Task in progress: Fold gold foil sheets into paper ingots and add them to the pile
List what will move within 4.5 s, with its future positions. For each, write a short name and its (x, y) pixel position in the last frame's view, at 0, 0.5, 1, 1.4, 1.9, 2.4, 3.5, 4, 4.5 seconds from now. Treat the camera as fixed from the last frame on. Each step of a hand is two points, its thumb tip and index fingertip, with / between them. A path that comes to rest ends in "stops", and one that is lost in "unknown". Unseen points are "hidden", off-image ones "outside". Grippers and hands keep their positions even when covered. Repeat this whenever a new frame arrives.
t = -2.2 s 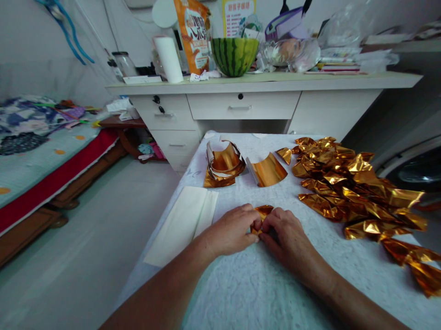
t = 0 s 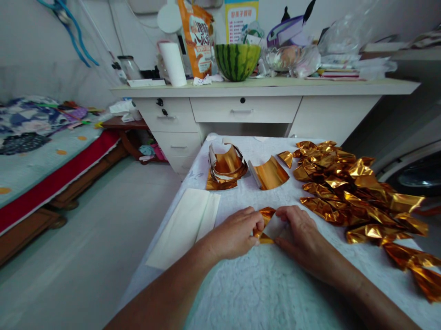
left hand: (252, 237)/(261, 235) (253, 234)/(263, 231) (249, 230)/(255, 229) (251, 231)/(259, 235) (257, 226)/(260, 226) (251, 213)/(258, 214) (258, 223)/(264, 227) (262, 229)/(267, 228) (260, 228)/(269, 231)
right hand: (281, 235)/(274, 219) (280, 219)/(270, 215) (281, 223)/(273, 218) (282, 224)/(281, 230) (283, 216)/(285, 222) (280, 223)/(280, 221) (293, 239)/(276, 237) (291, 241)/(284, 245) (290, 243)/(279, 238)

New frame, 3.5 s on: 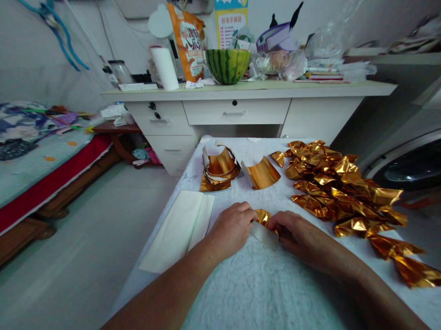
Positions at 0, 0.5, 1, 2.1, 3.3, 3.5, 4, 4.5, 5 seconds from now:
left hand: (251, 223)/(257, 226) (255, 228)/(260, 227) (254, 228)/(262, 229) (265, 239)/(263, 241) (260, 236)/(262, 240) (260, 236)/(262, 240) (260, 237)/(261, 239) (260, 237)/(261, 239) (263, 236)/(265, 234)
right hand: (285, 236)/(269, 235) (283, 239)/(276, 243) (282, 240)/(271, 236) (275, 236)/(272, 236) (276, 236)/(270, 234) (277, 236)/(270, 236) (273, 233)/(269, 234) stops

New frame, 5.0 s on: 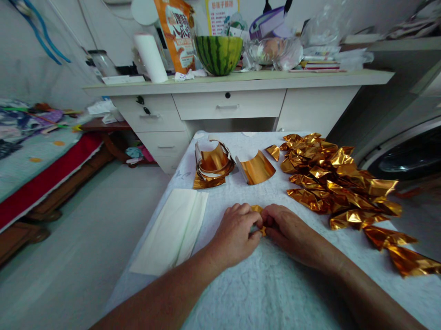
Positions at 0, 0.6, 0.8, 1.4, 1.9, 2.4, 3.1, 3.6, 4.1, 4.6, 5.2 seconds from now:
left hand: (258, 232)/(260, 230) (260, 233)/(260, 229) (257, 232)/(260, 230) (254, 233)/(260, 235) (261, 240)/(261, 235) (261, 233)/(258, 238) (242, 215)/(248, 218) (241, 216)/(248, 214) (249, 221)/(251, 219) (253, 221)/(251, 225) (250, 222)/(250, 226)
right hand: (270, 228)/(266, 231) (265, 229)/(263, 229) (269, 229)/(263, 230) (279, 232)/(266, 231) (274, 229)/(266, 233) (275, 235)/(265, 231) (270, 233)/(265, 236) (267, 233)/(261, 236) (266, 227)/(267, 232) (275, 224)/(271, 227) (271, 223)/(268, 229)

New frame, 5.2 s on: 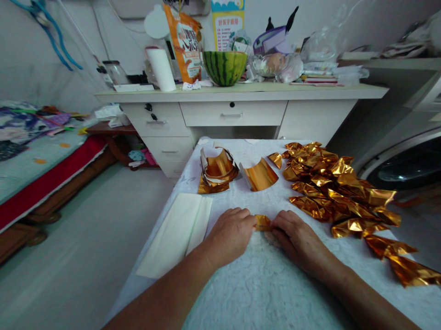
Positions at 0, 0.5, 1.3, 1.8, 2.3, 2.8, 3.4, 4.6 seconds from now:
left hand: (254, 228)/(253, 232) (256, 231)/(254, 236) (254, 228)/(253, 224) (251, 227)/(251, 225) (255, 224)/(256, 224) (261, 228)/(263, 224) (257, 228)/(261, 228) (262, 235)/(264, 235)

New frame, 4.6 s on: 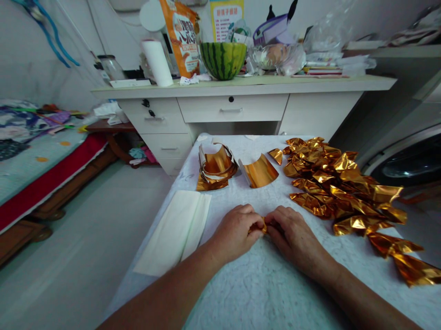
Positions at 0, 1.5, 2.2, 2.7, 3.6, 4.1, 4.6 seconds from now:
left hand: (261, 233)/(263, 233) (257, 228)/(264, 224) (252, 228)/(266, 220) (245, 227)/(262, 216) (251, 230)/(253, 227) (251, 221)/(256, 222) (252, 217)/(259, 223)
right hand: (268, 225)/(266, 229) (264, 227)/(266, 227) (275, 223)/(267, 217) (278, 223)/(268, 213) (275, 229)/(269, 228) (277, 225)/(272, 226) (278, 227)/(274, 229)

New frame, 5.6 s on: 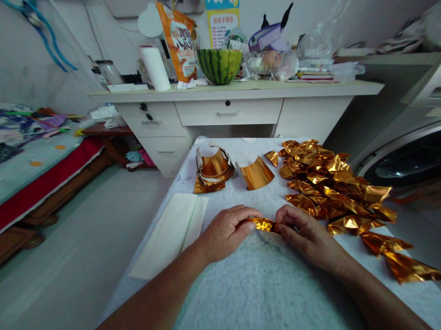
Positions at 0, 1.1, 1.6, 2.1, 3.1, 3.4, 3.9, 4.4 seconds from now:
gold foil sheet: (265, 225) (271, 236) (270, 235) (271, 236) (272, 241) stops
left hand: (255, 224)/(265, 222) (258, 229)/(259, 225) (259, 227)/(257, 223) (259, 231)/(256, 227) (260, 239)/(255, 235) (261, 243)/(256, 237) (261, 245)/(256, 237) (260, 242)/(253, 235)
right hand: (276, 224)/(281, 230) (284, 225)/(284, 234) (285, 244)/(287, 239) (290, 243)/(288, 240) (292, 248)/(287, 245) (292, 248)/(288, 246) (289, 245)/(290, 242) (286, 245)/(287, 244)

